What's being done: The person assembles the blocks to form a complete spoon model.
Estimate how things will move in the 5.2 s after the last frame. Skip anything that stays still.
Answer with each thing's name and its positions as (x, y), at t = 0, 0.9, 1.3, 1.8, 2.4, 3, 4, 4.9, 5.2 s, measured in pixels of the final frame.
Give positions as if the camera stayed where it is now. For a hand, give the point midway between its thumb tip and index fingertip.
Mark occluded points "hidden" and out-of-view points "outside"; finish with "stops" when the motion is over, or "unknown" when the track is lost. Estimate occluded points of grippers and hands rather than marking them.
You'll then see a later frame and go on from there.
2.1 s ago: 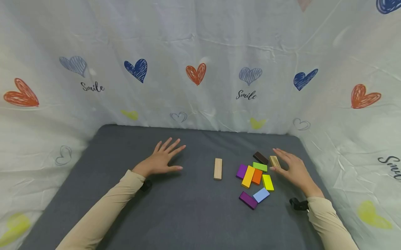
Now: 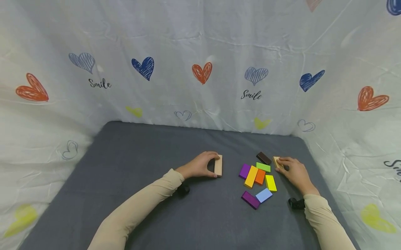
long natural wood block: (218, 165) (186, 161) (182, 163) stops
short natural wood block: (278, 163) (278, 163) (278, 163) (278, 163) (278, 163) (279, 163) (266, 153) (208, 147) (195, 146)
left hand: (217, 167) (185, 164) (181, 165) (180, 166) (180, 175) stops
right hand: (276, 166) (276, 165) (276, 165) (276, 166) (276, 165) (276, 166) (267, 156) (209, 147) (197, 147)

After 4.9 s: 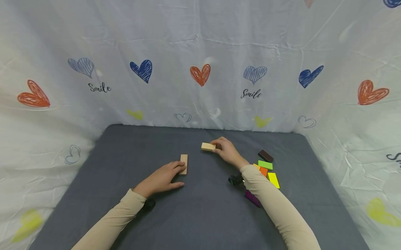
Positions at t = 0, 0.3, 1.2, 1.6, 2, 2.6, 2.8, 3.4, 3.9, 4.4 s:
short natural wood block: (209, 147) (196, 147) (185, 151) stops
right hand: (210, 147) (197, 147) (187, 150) (187, 151) (187, 151) (187, 152) (187, 152) (188, 154) (200, 163) (226, 173)

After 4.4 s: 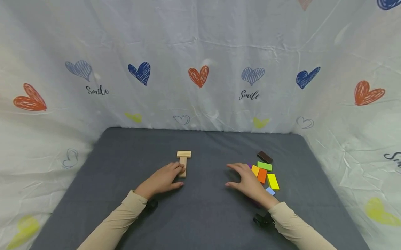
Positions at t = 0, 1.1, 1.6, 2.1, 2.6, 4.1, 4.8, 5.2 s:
bright violet block: (247, 169) (247, 169) (247, 169) (246, 170) (245, 171) (213, 176) (185, 184) (181, 185)
right hand: (225, 175) (245, 170) (245, 171) (245, 171) (245, 171) (212, 177) (184, 184) (180, 185)

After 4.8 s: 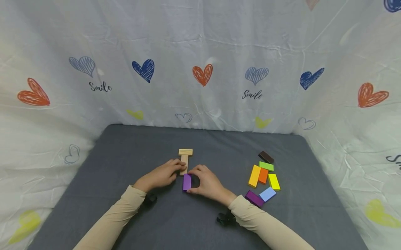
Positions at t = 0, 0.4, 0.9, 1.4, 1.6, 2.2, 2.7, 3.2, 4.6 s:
right hand: (185, 182) (182, 183) (180, 183) (181, 185) (181, 185) (194, 187) (238, 197) (253, 200) (253, 199)

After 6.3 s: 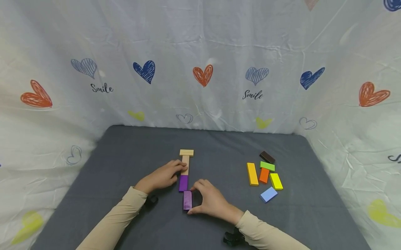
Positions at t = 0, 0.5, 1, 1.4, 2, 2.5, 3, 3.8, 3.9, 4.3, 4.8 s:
right hand: (187, 203) (182, 204) (182, 205) (182, 204) (181, 204) (178, 204) (178, 204) (187, 200) (191, 198) (217, 184) (246, 166)

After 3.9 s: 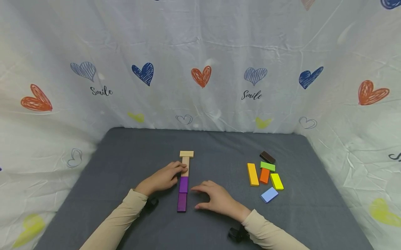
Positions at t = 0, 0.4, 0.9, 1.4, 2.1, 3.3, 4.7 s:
long golden yellow block: (253, 174) (253, 174) (253, 174) (253, 174) (252, 175) (245, 175) (218, 160)
right hand: (191, 199) (217, 184) (246, 167) (250, 166) (249, 166) (248, 169) (224, 159)

